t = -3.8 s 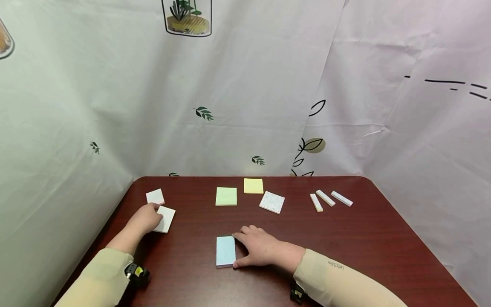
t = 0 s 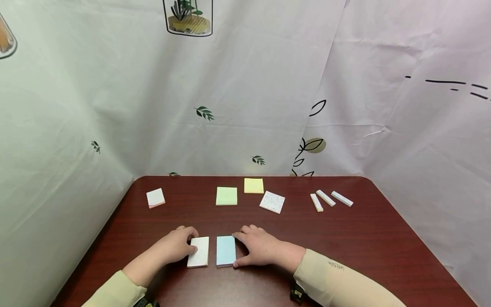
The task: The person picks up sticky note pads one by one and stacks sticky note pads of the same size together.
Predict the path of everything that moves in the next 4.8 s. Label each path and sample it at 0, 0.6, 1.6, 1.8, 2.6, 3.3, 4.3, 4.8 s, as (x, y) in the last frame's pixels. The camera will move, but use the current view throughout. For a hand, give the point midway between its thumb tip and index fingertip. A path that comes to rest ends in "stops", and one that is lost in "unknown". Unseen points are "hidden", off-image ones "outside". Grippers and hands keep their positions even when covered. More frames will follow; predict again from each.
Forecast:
left hand: (191, 248) (190, 242) (201, 246) (201, 245) (197, 249) (188, 241) (193, 244) (195, 246)

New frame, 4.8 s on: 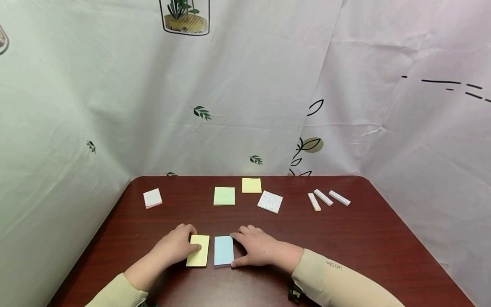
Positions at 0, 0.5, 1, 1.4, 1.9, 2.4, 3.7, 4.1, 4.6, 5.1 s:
yellow rectangular sticky note pad: (198, 251) (197, 252) (197, 253) (197, 252) (197, 251) (198, 251) (204, 244) (212, 248) (217, 247) (217, 248)
left hand: (192, 246) (191, 248) (191, 249) (191, 254) (191, 255) (192, 252) (197, 241) (205, 244) stops

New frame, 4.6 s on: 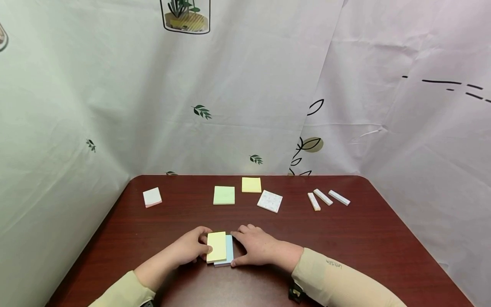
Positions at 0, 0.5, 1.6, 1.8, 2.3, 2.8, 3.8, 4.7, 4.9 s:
left hand: (207, 245) (208, 245) (214, 247) (214, 247) (214, 247) (214, 247) (215, 246) (172, 203) (161, 196)

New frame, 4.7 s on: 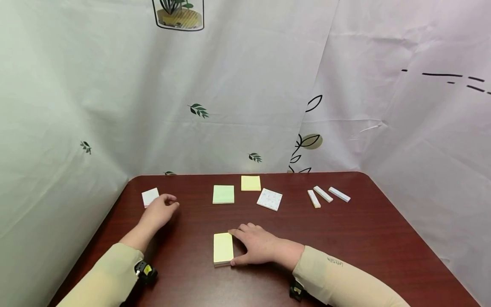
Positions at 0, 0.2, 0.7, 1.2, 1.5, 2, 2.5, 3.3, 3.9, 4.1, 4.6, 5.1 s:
pink rectangular sticky note pad: (150, 197) (151, 197) (152, 195) (153, 196) (153, 196) (153, 200) (151, 201) (159, 207) (174, 225) (181, 233) (190, 248) (192, 248)
left hand: (170, 204) (159, 197) (145, 193) (144, 194) (145, 194) (143, 200) (135, 199) (147, 202) (165, 219) (172, 226) (187, 242) (189, 243)

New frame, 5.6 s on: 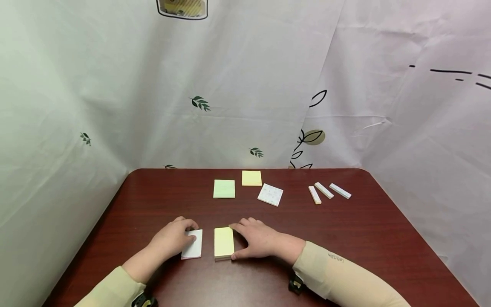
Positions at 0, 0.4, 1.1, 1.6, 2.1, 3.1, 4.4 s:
left hand: (190, 237) (190, 235) (192, 240) (193, 242) (192, 242) (193, 234) (181, 229)

